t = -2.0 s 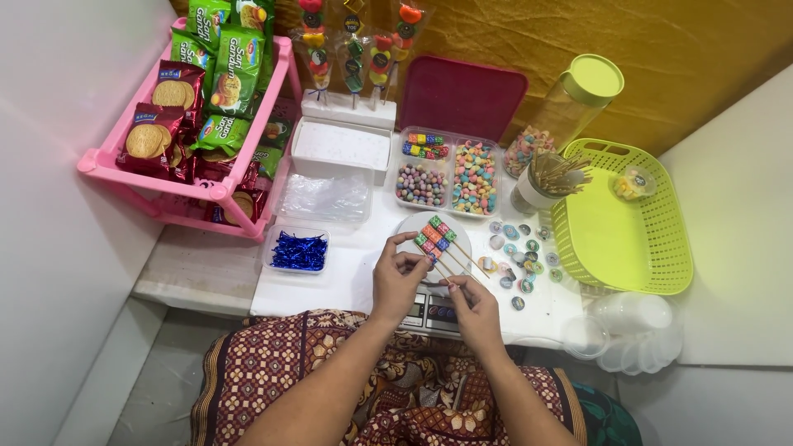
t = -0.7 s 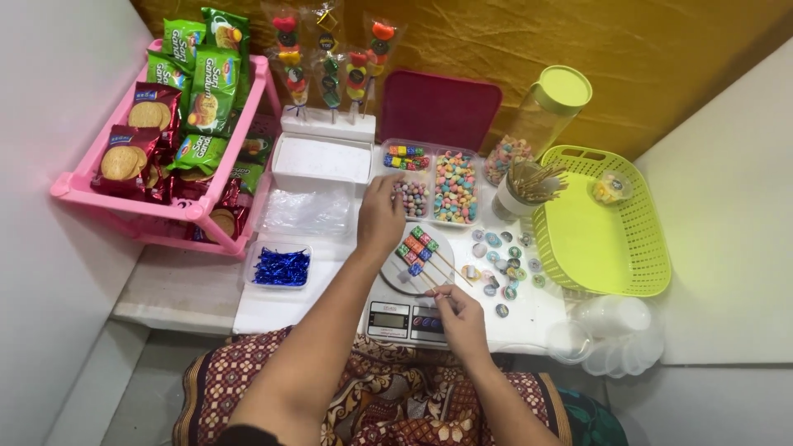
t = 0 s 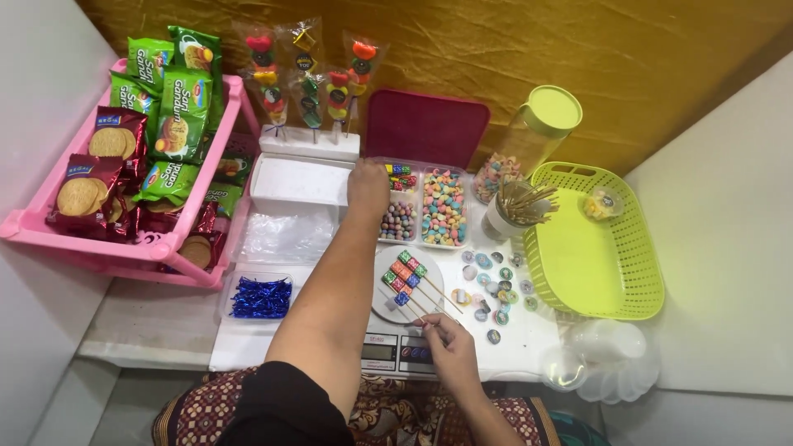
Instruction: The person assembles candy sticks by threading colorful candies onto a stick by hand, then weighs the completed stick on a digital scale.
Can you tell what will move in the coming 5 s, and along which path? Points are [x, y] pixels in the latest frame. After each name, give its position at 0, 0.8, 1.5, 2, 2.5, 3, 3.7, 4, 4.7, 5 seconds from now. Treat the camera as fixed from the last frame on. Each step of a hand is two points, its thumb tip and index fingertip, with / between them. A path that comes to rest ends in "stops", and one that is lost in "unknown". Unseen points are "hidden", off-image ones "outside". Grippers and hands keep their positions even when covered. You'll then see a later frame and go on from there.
yellow cube candy: hidden hidden [364, 279] [365, 284] [369, 288] [371, 288] [375, 292] stops
left hand: [376, 177]/[376, 171] [388, 178]/[386, 175] [352, 276]/[366, 280] [358, 284]/[365, 286] [365, 280]/[361, 288] [364, 280]/[365, 281] [375, 292]/[373, 286] stops

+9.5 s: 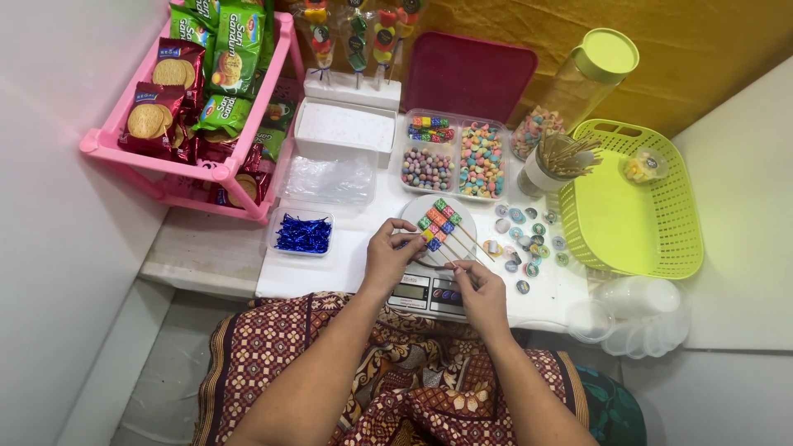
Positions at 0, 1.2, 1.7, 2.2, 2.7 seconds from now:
left hand: [423, 240]/[414, 229] [410, 225]/[405, 212] [404, 232]/[404, 210] [406, 230]/[406, 211] [406, 236]/[407, 216]

